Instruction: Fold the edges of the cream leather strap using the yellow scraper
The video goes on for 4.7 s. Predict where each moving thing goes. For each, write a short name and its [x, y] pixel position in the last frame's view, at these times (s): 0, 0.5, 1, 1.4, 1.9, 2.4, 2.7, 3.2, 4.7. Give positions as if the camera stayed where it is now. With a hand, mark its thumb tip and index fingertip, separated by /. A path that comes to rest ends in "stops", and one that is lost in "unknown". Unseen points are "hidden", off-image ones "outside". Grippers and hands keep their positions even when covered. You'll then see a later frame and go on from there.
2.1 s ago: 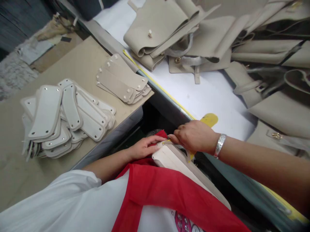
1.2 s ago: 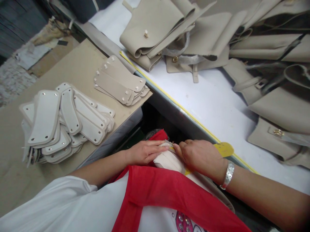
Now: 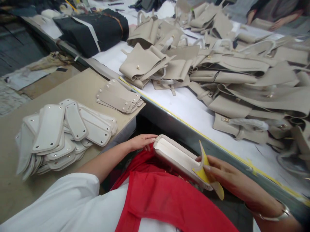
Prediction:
cream leather strap piece: [182, 161] [187, 163] [186, 165] [186, 164] [189, 161] [188, 161] [189, 162] [189, 162] [193, 166]
yellow scraper: [207, 171] [168, 167] [156, 161] [152, 158] [155, 156] [155, 156] [153, 157] [154, 157] [158, 164]
left hand: [156, 139]/[158, 136] [159, 131]/[170, 139] [151, 128]/[169, 138] [152, 129]/[168, 137] [159, 130]/[168, 135] [166, 137]/[163, 137] [159, 145]/[165, 138] [167, 130]/[168, 136] [174, 137]/[168, 141]
right hand: [204, 163]/[194, 160] [174, 175]/[171, 176] [157, 161]/[155, 164] [153, 156]/[150, 158] [159, 154]/[155, 156] [160, 154]/[155, 155] [157, 154]/[153, 156] [158, 153]/[153, 155] [164, 161]/[160, 161]

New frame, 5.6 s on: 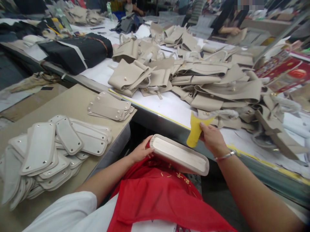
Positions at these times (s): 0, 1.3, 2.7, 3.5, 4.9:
yellow scraper: [196, 129] [187, 115] stops
left hand: [156, 148]/[152, 135] [158, 147]/[158, 135] [152, 150]/[158, 136] [155, 150]/[162, 133] [155, 148]/[161, 135]
right hand: [199, 123]/[197, 126] [191, 168]/[194, 152] [153, 149]/[155, 151] [155, 148]/[158, 150] [154, 145]/[157, 148]

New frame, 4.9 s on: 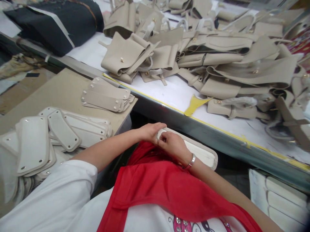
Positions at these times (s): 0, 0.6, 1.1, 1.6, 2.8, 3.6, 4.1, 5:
yellow scraper: [195, 104] [195, 104] [195, 104] [195, 104] [199, 107] [170, 155] [162, 147] [165, 148]
left hand: [160, 144]/[166, 129] [161, 146]/[167, 128] [161, 145]/[167, 127] [162, 148]/[167, 127] [163, 147]/[169, 127] [159, 147]/[168, 128] [161, 127]/[167, 126] [166, 126]/[169, 128]
right hand: [159, 140]/[162, 143] [161, 142]/[162, 145] [161, 140]/[163, 141] [163, 140]/[165, 142] [199, 107]/[196, 108] [173, 161]/[167, 164] [163, 152]/[159, 155] [168, 151]/[163, 155]

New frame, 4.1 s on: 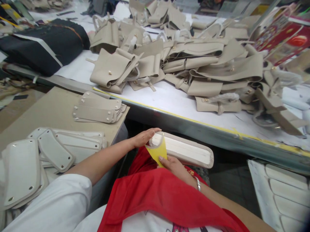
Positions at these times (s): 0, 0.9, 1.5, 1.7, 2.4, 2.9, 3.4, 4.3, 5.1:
cream leather strap piece: [182, 150] [186, 149] [188, 151] [187, 152] [185, 151] [183, 150] [186, 149] [190, 149] [182, 150]
yellow scraper: [158, 152] [162, 152] [166, 153] [169, 156] [183, 165] [164, 153] [164, 153] [168, 152] [182, 96]
left hand: [154, 132]/[161, 130] [159, 131]/[163, 131] [168, 132]/[161, 134] [163, 127]/[162, 133] [157, 153]/[164, 134] [148, 145]/[157, 130] [161, 129]/[168, 130] [171, 135]/[165, 134] [155, 144]/[153, 130]
right hand: [158, 157]/[156, 161] [164, 155]/[160, 160] [165, 156]/[164, 162] [171, 161]/[167, 167] [187, 170]/[187, 179] [167, 159]/[165, 166] [168, 157]/[161, 158] [167, 154]/[166, 162] [190, 106]/[194, 100]

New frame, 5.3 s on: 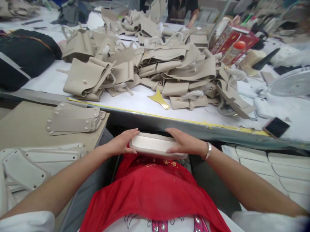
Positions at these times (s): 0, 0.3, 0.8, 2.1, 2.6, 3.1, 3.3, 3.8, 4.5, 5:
cream leather strap piece: [157, 144] [154, 144] [168, 144] [151, 152] [149, 154] [150, 153] [150, 153] [151, 151] [152, 147] [151, 146]
left hand: [135, 151]/[140, 132] [136, 151]/[143, 133] [136, 151]/[137, 131] [134, 153]/[130, 133] [132, 152]/[129, 134] [127, 150]/[127, 136] [127, 150]/[127, 136] [127, 147]/[128, 136] [125, 144]/[128, 135] [126, 144]/[128, 136]
right hand: [166, 150]/[164, 130] [166, 157]/[165, 138] [138, 153]/[142, 136] [131, 147]/[135, 137] [129, 147]/[135, 138] [128, 146]/[134, 138] [130, 143]/[132, 138] [128, 143]/[133, 138] [127, 146]/[131, 144] [125, 147]/[130, 144]

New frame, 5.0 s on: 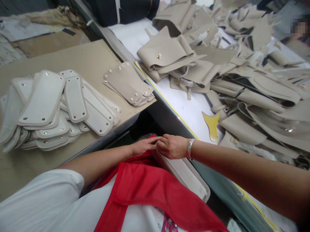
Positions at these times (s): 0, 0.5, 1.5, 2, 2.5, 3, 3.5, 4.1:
left hand: [159, 147]/[163, 138] [159, 148]/[164, 138] [159, 149]/[164, 140] [160, 150]/[166, 143] [159, 150]/[165, 142] [159, 148]/[165, 142] [161, 150]/[168, 144] [163, 151]/[167, 141]
right hand: [158, 150]/[162, 149] [163, 150]/[163, 148] [160, 152]/[163, 150] [160, 150]/[161, 149] [159, 151]/[161, 150] [164, 149]/[161, 148] [168, 152]/[163, 147] [196, 159]/[195, 153]

